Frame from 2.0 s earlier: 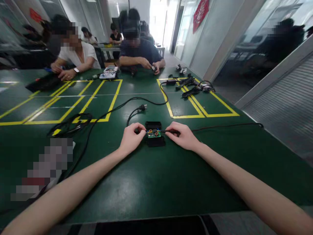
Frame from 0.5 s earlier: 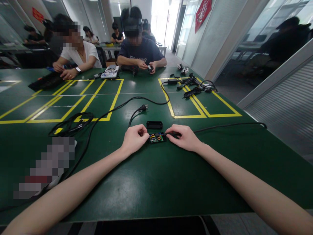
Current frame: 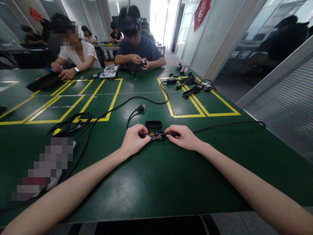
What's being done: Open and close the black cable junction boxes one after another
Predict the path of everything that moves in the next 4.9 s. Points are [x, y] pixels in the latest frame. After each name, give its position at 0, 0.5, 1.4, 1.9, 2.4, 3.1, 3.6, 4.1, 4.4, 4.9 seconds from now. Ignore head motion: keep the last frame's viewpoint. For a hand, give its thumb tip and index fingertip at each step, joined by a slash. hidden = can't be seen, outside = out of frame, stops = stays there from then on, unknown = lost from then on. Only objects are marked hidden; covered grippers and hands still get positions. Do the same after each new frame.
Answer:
black junction box lid: [154, 124] [154, 124] [154, 124] [154, 124] [156, 126] [156, 126] [156, 126] [156, 127] [157, 128] [157, 134]
left hand: [146, 136]/[147, 136] [148, 135]/[150, 136] [147, 135]/[150, 134] [146, 134]/[147, 135] [147, 131]/[151, 131] [145, 128]/[150, 128] [146, 128]/[149, 127] [145, 127]/[147, 125] [145, 125]/[146, 125] [149, 129]/[150, 129]
right hand: [167, 136]/[165, 135] [166, 137]/[168, 137] [166, 136]/[169, 138] [165, 134]/[168, 138] [164, 128]/[162, 130] [164, 128]/[163, 129] [165, 129]/[163, 129] [167, 126]/[167, 125] [168, 123]/[168, 125] [164, 133]/[162, 134]

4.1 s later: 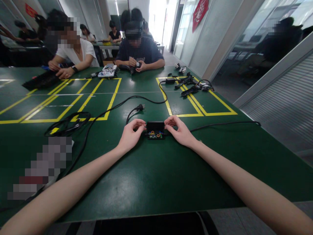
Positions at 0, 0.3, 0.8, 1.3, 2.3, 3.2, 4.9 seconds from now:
black junction box with circuit board and cable: [156, 136] [156, 136] [156, 137] [157, 137] [158, 138] [157, 137] [224, 94]
black junction box lid: [155, 126] [156, 127] [156, 133] [157, 134] [158, 136] [157, 136] [229, 92]
left hand: [144, 126]/[145, 125] [143, 125]/[145, 124] [148, 128]/[149, 129] [155, 141]/[154, 132] [156, 142]/[154, 135] [157, 141]/[156, 133] [154, 141]/[156, 140]
right hand: [165, 125]/[166, 124] [166, 122]/[166, 124] [163, 132]/[161, 133] [164, 143]/[158, 133] [159, 141]/[156, 136] [158, 141]/[156, 136] [227, 94]/[224, 102]

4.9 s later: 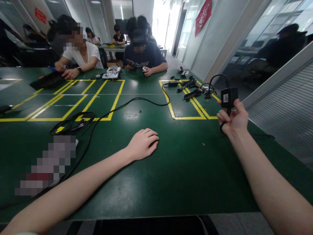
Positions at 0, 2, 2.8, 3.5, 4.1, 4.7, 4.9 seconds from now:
black junction box with circuit board and cable: [228, 98] [215, 115] stops
right hand: [231, 98]/[228, 106] [215, 114]/[219, 113] [208, 117]/[211, 115] [207, 117]/[211, 116] [210, 114]/[216, 110] [210, 116]/[215, 114] [208, 116]/[212, 114]

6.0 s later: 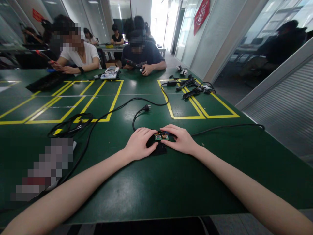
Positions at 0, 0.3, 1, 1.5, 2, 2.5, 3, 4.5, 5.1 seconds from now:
black junction box with circuit board and cable: [161, 137] [161, 137] [161, 137] [159, 138] [157, 136] [157, 135] [155, 135] [155, 137] [156, 138]
left hand: [157, 143]/[158, 135] [156, 142]/[158, 133] [156, 142]/[157, 131] [148, 136]/[151, 134] [148, 135]/[148, 136] [147, 134]/[145, 138] [147, 134]/[145, 137] [149, 143]/[149, 137] [146, 138]/[146, 142]
right hand: [161, 141]/[158, 133] [161, 140]/[162, 135] [160, 141]/[161, 135] [158, 144]/[156, 132] [159, 141]/[157, 129] [161, 143]/[160, 131] [163, 140]/[161, 132] [167, 137]/[165, 139] [165, 139]/[162, 140]

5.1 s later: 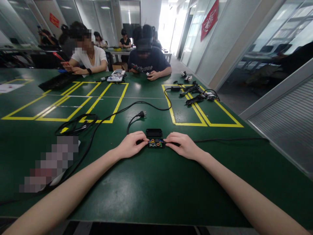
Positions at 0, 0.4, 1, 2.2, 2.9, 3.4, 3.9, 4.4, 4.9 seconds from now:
black junction box lid: [154, 133] [154, 133] [154, 133] [157, 136] [158, 136] [157, 136] [157, 136] [157, 138] [156, 140]
left hand: [147, 142]/[146, 145] [148, 142]/[147, 145] [148, 144]/[149, 134] [150, 150]/[153, 129] [149, 150]/[153, 129] [149, 150]/[153, 129] [149, 150]/[153, 129] [150, 150]/[152, 134] [150, 150]/[153, 138]
right hand: [166, 144]/[163, 145] [166, 144]/[162, 146] [163, 140]/[157, 131] [165, 136]/[161, 132] [165, 137]/[161, 132] [165, 137]/[161, 133] [165, 137]/[162, 133] [165, 139]/[162, 134] [165, 144]/[162, 141]

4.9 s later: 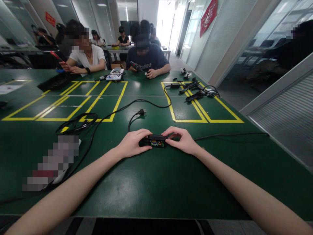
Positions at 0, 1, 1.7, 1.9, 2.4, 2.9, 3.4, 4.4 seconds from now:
left hand: [151, 147]/[153, 136] [154, 149]/[155, 139] [155, 149]/[154, 144] [156, 149]/[155, 141] [157, 149]/[156, 139] [155, 142]/[149, 144] [156, 146]/[149, 144] [157, 146]/[154, 143]
right hand: [165, 140]/[162, 138] [163, 145]/[155, 139] [159, 150]/[156, 142] [159, 149]/[157, 143] [158, 149]/[156, 140] [164, 144]/[155, 139] [162, 147]/[157, 138] [159, 152]/[151, 140]

